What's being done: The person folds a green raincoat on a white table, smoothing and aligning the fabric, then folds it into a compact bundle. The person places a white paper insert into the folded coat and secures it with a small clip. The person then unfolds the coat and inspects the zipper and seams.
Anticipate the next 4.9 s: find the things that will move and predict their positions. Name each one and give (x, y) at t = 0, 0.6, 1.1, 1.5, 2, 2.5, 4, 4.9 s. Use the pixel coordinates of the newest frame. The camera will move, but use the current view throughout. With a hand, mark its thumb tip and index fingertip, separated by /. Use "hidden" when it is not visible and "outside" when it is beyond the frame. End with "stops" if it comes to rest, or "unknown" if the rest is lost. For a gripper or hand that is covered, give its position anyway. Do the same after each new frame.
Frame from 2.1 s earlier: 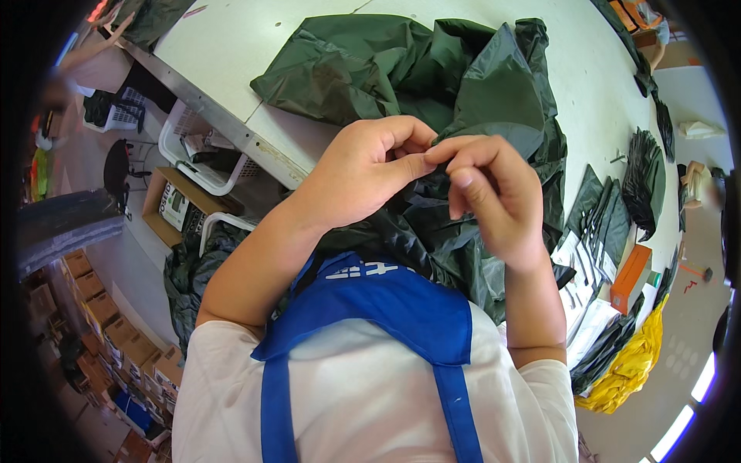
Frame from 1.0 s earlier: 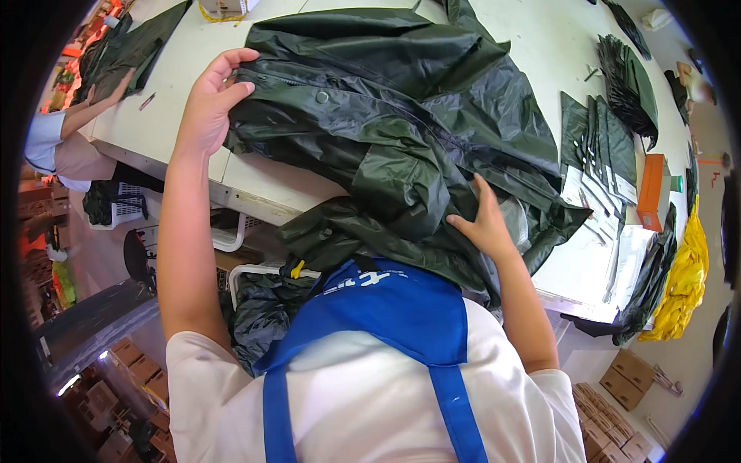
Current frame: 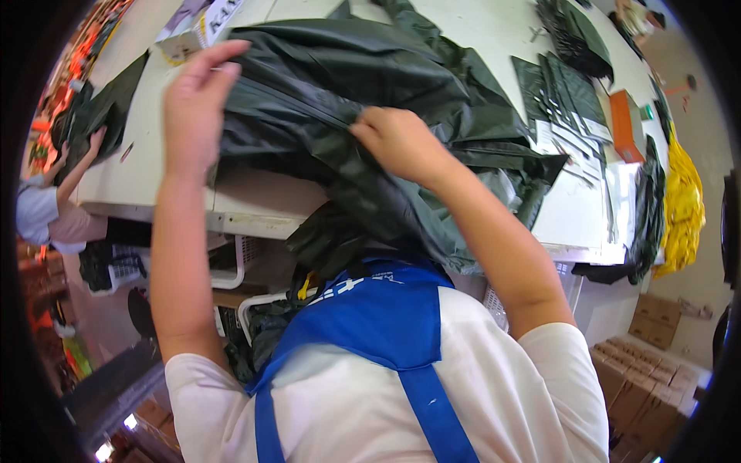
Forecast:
dark green raincoat: (382, 133) (386, 149) (395, 153) (406, 156) (415, 154) (415, 151) (407, 161) (401, 163)
left hand: (231, 68)/(239, 47) (200, 128)/(203, 110) (439, 207)/(456, 190) (436, 212)/(437, 207) (440, 216)/(441, 209) (478, 233)/(496, 220) (425, 217)/(423, 211) (420, 215)/(416, 210)
right hand: (358, 132)/(367, 132) (513, 212)/(518, 207) (492, 235)/(493, 235) (478, 234)/(484, 238) (500, 231)/(507, 237) (497, 230)/(502, 232) (484, 239)/(488, 241) (501, 240)/(503, 236)

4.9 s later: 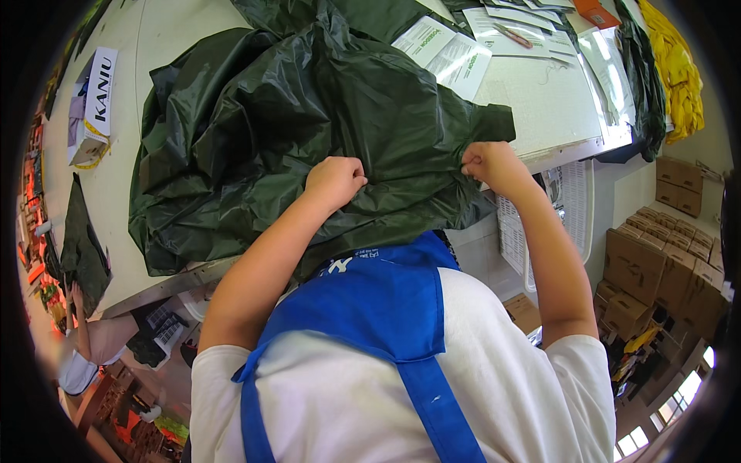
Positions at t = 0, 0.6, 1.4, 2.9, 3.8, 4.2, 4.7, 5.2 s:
left hand: (362, 181)/(357, 177) (360, 181)/(354, 176) (351, 180)/(344, 177) (352, 180)/(345, 178) (350, 184)/(345, 182) (352, 185)/(347, 183) (350, 179)/(338, 170) (286, 188)/(283, 184)
right hand: (467, 172)/(468, 166) (491, 163)/(495, 157) (504, 166)/(514, 149) (434, 183)/(441, 175) (449, 181)/(453, 171) (453, 160)/(456, 156) (497, 126)/(501, 124) (400, 124)/(396, 114)

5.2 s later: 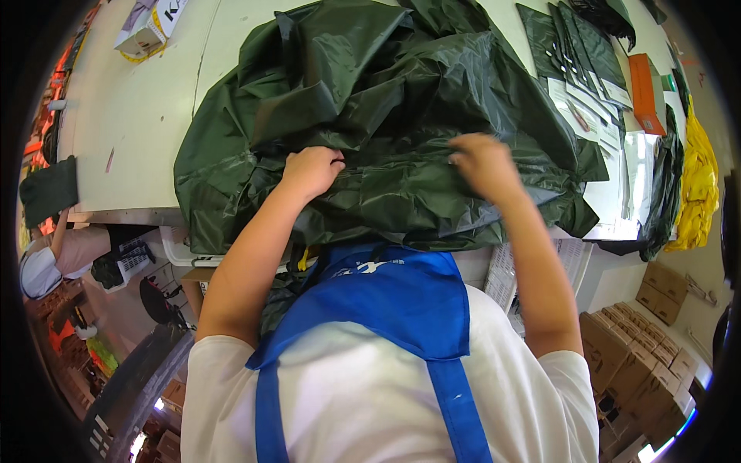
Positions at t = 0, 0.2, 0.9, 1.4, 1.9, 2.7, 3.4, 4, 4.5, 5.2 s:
dark green raincoat: (382, 133) (379, 131) (371, 129) (354, 133) (303, 136) (286, 156) (275, 177) (278, 185) (293, 172) (313, 161)
left hand: (340, 166)/(336, 161) (324, 162)/(323, 154) (322, 158)/(323, 151) (305, 167)/(301, 158) (267, 206)/(272, 206) (220, 146)/(243, 129) (246, 178)/(247, 158) (254, 194)/(268, 186) (259, 188)/(274, 180) (257, 172)/(270, 170)
right hand: (470, 154)/(470, 143) (429, 167)/(429, 159) (428, 171)/(430, 167) (435, 169)/(441, 165) (305, 216)/(285, 203) (303, 220)/(296, 208) (311, 246)/(292, 239) (319, 275)/(304, 265) (316, 218)/(312, 210) (362, 252)/(375, 264)

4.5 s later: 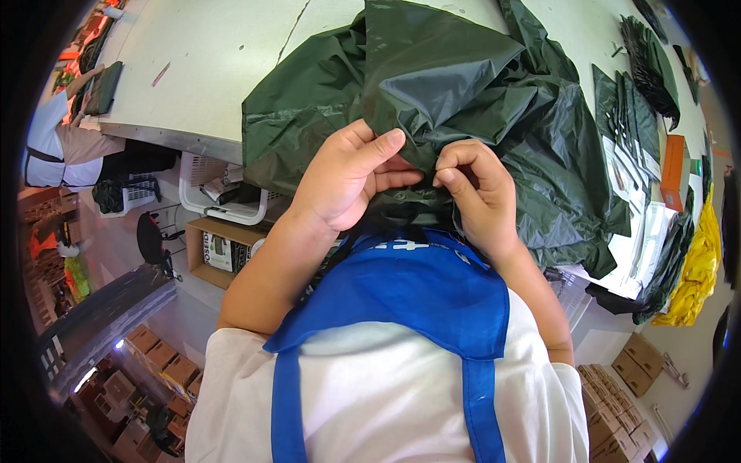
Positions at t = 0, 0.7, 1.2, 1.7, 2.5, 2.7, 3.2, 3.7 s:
dark green raincoat: (434, 130) (457, 128) (456, 126) (462, 125) (452, 119) (460, 120) (555, 135) (520, 103)
left hand: (395, 131)/(404, 131) (403, 114)/(408, 120) (405, 123)/(414, 122) (382, 112)/(401, 110) (419, 125)/(421, 95) (435, 131)/(434, 93) (474, 136)/(463, 91) (507, 132)/(489, 76)
right hand: (437, 180)/(440, 171) (489, 218)/(487, 235) (447, 199)/(450, 187) (482, 186)/(483, 167) (483, 198)/(490, 191) (488, 203)/(492, 186) (636, 206)/(636, 203) (615, 135)/(608, 124)

